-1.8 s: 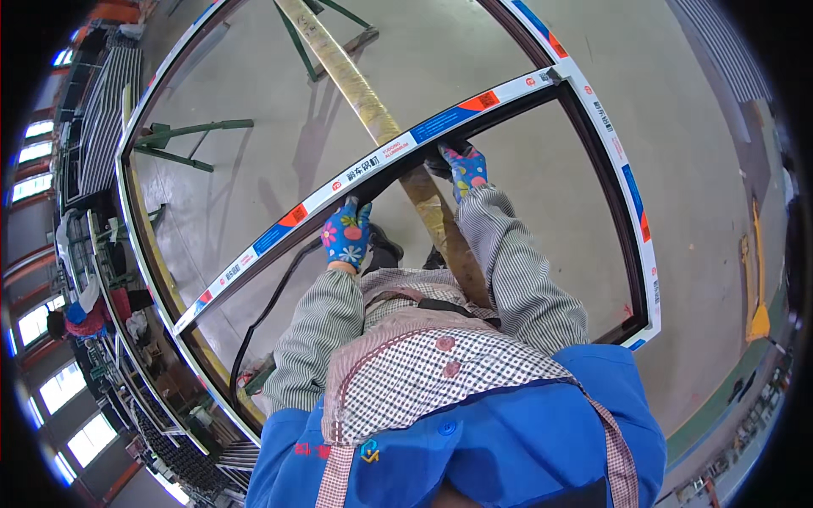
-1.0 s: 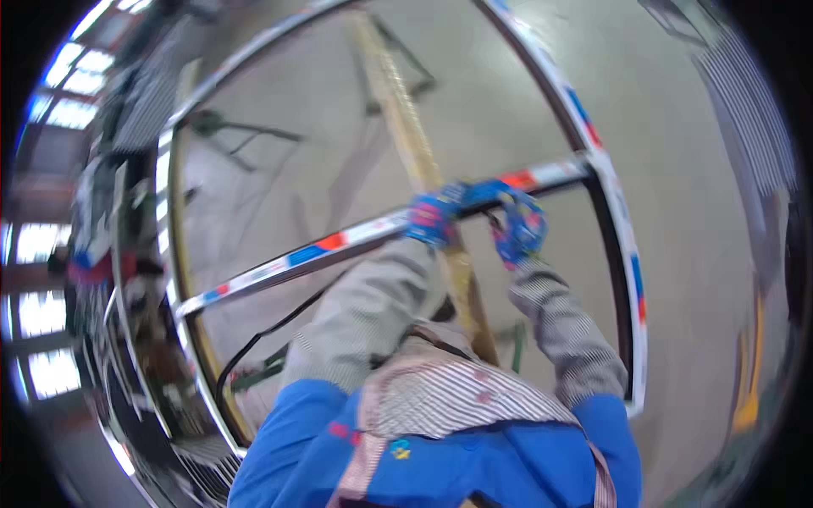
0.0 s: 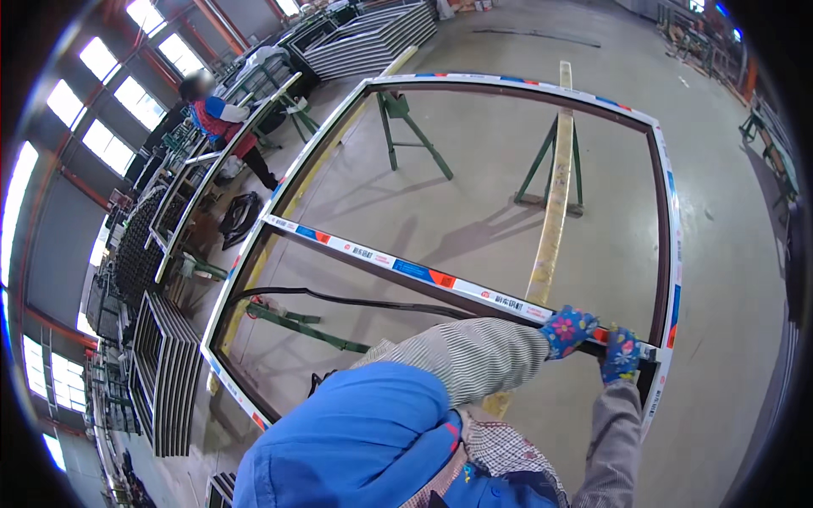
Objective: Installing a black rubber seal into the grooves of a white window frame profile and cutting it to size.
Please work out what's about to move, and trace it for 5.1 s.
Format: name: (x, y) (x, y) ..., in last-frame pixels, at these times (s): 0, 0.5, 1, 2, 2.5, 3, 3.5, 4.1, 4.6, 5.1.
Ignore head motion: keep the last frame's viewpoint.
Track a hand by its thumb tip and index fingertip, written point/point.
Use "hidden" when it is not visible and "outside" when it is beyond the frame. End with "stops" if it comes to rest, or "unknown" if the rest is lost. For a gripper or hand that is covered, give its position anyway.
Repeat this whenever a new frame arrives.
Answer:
black rubber seal strip: (419, 307) (441, 311) (458, 316) (362, 303) (319, 300) (295, 262) (265, 233) (276, 233) (285, 234) (285, 234)
left hand: (586, 334)/(592, 326) (617, 351)/(622, 344) (629, 352)/(633, 346) (401, 327)/(402, 321) (296, 299)/(296, 297) (288, 286)/(295, 280) (265, 256)/(268, 251) (266, 250)/(264, 246) (308, 242)/(316, 243) (310, 242)/(317, 244)
right hand: (603, 343)/(608, 328) (619, 360)/(630, 346) (639, 352)/(641, 350) (630, 364)/(640, 332) (461, 308)/(467, 279) (336, 287)/(335, 257) (309, 258)/(304, 243) (333, 254)/(337, 253) (326, 254)/(335, 254) (318, 253)/(318, 224)

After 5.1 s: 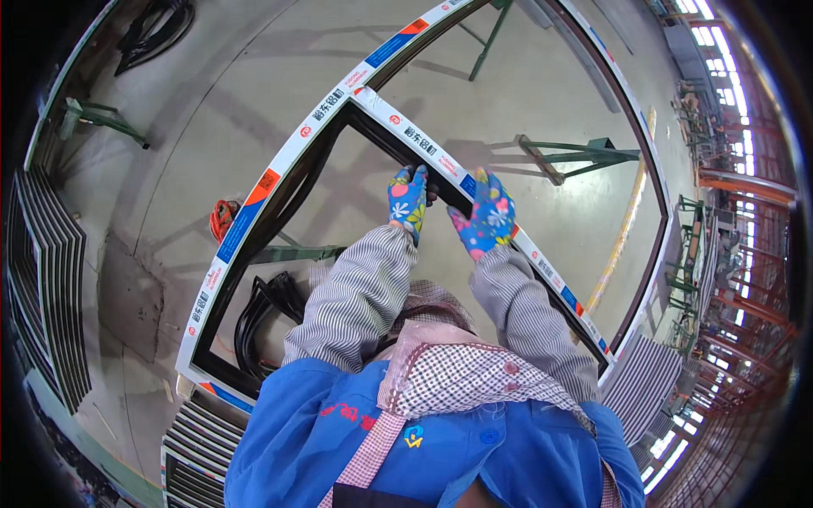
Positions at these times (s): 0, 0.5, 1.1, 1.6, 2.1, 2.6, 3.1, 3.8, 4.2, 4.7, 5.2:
black rubber seal strip: (353, 117) (358, 119) (405, 157) (399, 148) (379, 144) (360, 148) (339, 152) (356, 119) (340, 119) (308, 159) (306, 161)
left hand: (422, 166)/(426, 171) (417, 182)/(420, 153) (402, 134)/(406, 132) (401, 127)/(410, 121) (390, 109)/(386, 113) (372, 117)/(380, 114) (379, 99)/(372, 102) (349, 110)/(338, 105) (321, 140)/(297, 116) (299, 165)/(276, 143) (301, 164)/(282, 144)
right hand: (456, 209)/(483, 171) (443, 185)/(457, 160) (418, 163)/(432, 151) (401, 147)/(412, 142) (379, 134)/(398, 123) (378, 128)/(384, 125) (364, 127)/(375, 123) (371, 112)/(375, 104) (352, 183)/(353, 162) (300, 153)/(315, 151) (334, 179)/(338, 172)

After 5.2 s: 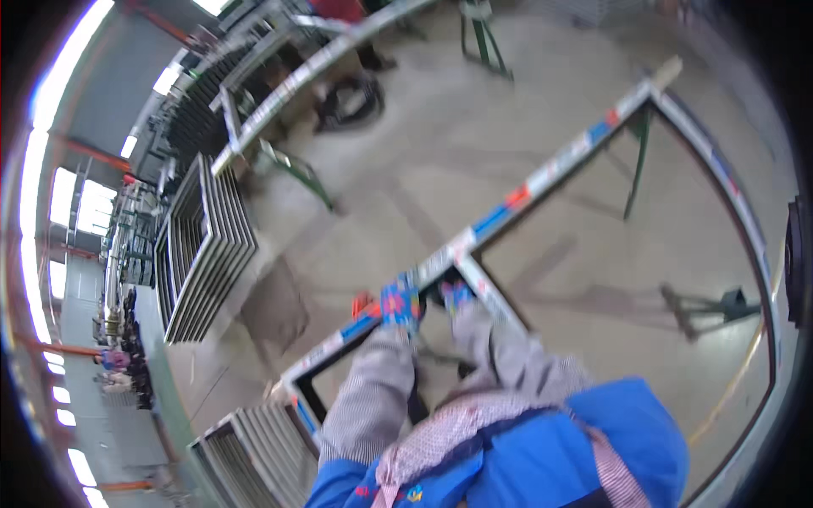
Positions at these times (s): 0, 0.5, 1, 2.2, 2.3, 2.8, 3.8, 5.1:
black rubber seal strip: (429, 291) (389, 327) (413, 307) (391, 325) (395, 323) (440, 292) (423, 302) (402, 329)
left hand: (421, 293)/(412, 274) (442, 281)/(433, 265) (452, 265)/(446, 255) (413, 288)/(414, 283) (418, 289)/(418, 281) (404, 307)/(398, 290) (384, 327)/(374, 309) (354, 348)/(341, 329)
right hand: (450, 310)/(459, 304) (443, 286)/(431, 258) (460, 261)/(455, 250) (417, 297)/(407, 282) (421, 297)/(413, 282) (429, 301)/(411, 279) (404, 316)/(391, 296) (372, 341)/(360, 325)

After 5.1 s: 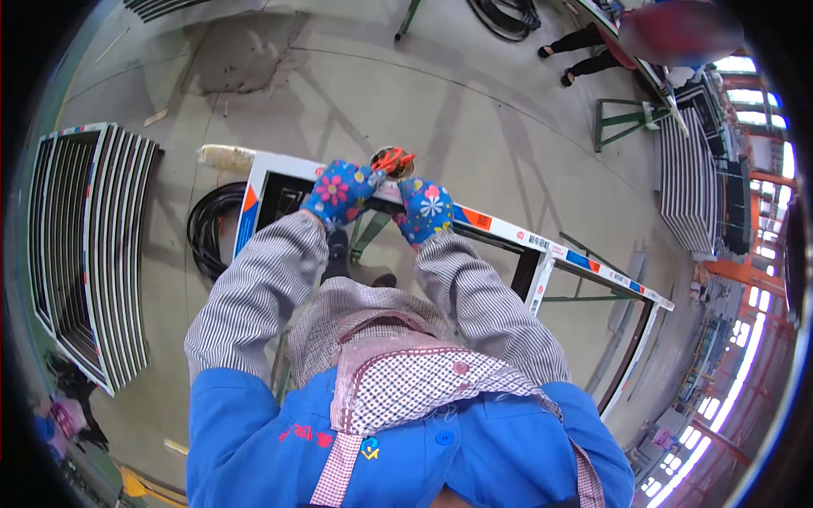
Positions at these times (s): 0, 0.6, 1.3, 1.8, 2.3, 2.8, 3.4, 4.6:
black rubber seal strip: (384, 207) (395, 344) (412, 491) stops
red-handled seal roller: hidden hidden hidden hidden hidden hidden (390, 468) (417, 437)
white window frame with crossbar: (514, 337) (496, 320) (498, 389) (440, 434) (431, 449) (453, 423) (451, 447) (460, 400)
left hand: (370, 202)/(381, 172) (341, 189)/(342, 158) (353, 208)/(381, 174) (495, 279)/(520, 254) (466, 420)/(478, 423) (462, 420)/(474, 427) (414, 484)/(415, 483) (444, 430)/(458, 425)
right hand: (396, 215)/(403, 188) (395, 197)/(397, 184) (486, 287)/(514, 273) (412, 456)/(424, 456) (291, 393)/(290, 385) (292, 437)/(287, 437) (358, 459)/(367, 453) (423, 434)/(421, 430)

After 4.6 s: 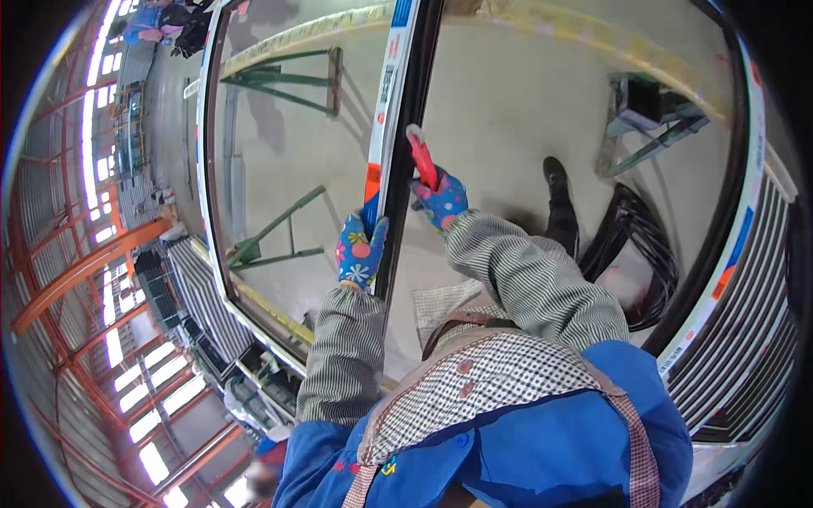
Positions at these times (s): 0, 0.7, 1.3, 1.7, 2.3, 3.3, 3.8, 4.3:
red-handled seal roller: (422, 159) (405, 157) (425, 161) (406, 249) (411, 154) (403, 291) (430, 77) (441, 214)
white window frame with crossbar: (376, 171) (374, 180) (372, 169) (365, 144) (366, 118) (360, 207) (374, 182) (389, 169)
left hand: (384, 220)/(368, 217) (386, 219)/(362, 202) (399, 200)/(355, 170) (394, 143)/(366, 123) (384, 99)/(367, 89) (369, 237)/(360, 222) (365, 235)/(365, 221) (386, 259)/(366, 244)
right hand: (413, 186)/(418, 168) (397, 186)/(408, 165) (415, 183)/(417, 173) (410, 246)/(418, 248) (406, 136)/(409, 147) (401, 285)/(408, 285) (407, 195)/(415, 201) (435, 232)/(445, 237)

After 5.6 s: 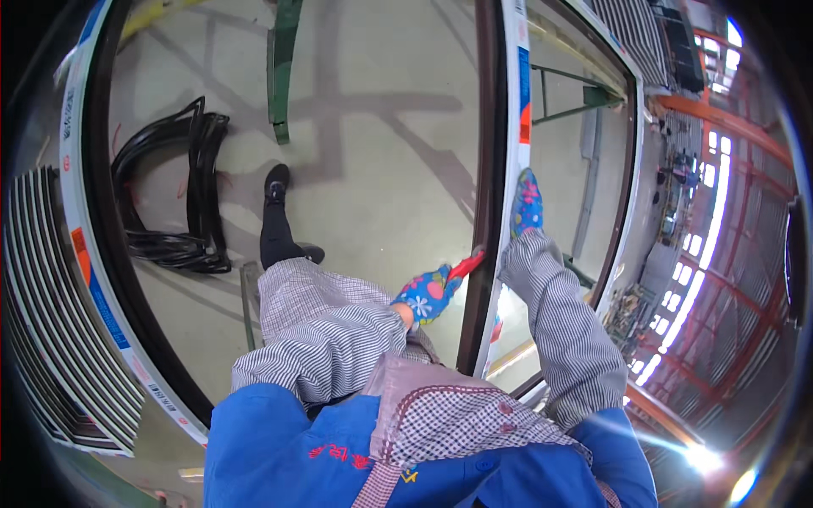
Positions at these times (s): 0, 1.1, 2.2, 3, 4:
red-handled seal roller: (465, 265) (483, 104) (467, 238) (476, 170) (452, 187)
white window frame with crossbar: (518, 165) (539, 167) (520, 167) (508, 170) (496, 155)
left hand: (463, 277)/(451, 275) (477, 115)/(467, 122) (472, 239)/(455, 236) (469, 179)/(456, 173) (441, 188)/(437, 193)
right hand: (531, 177)/(521, 169) (540, 192)/(526, 187) (534, 185)/(526, 179) (512, 181)/(508, 174) (506, 202)/(506, 191)

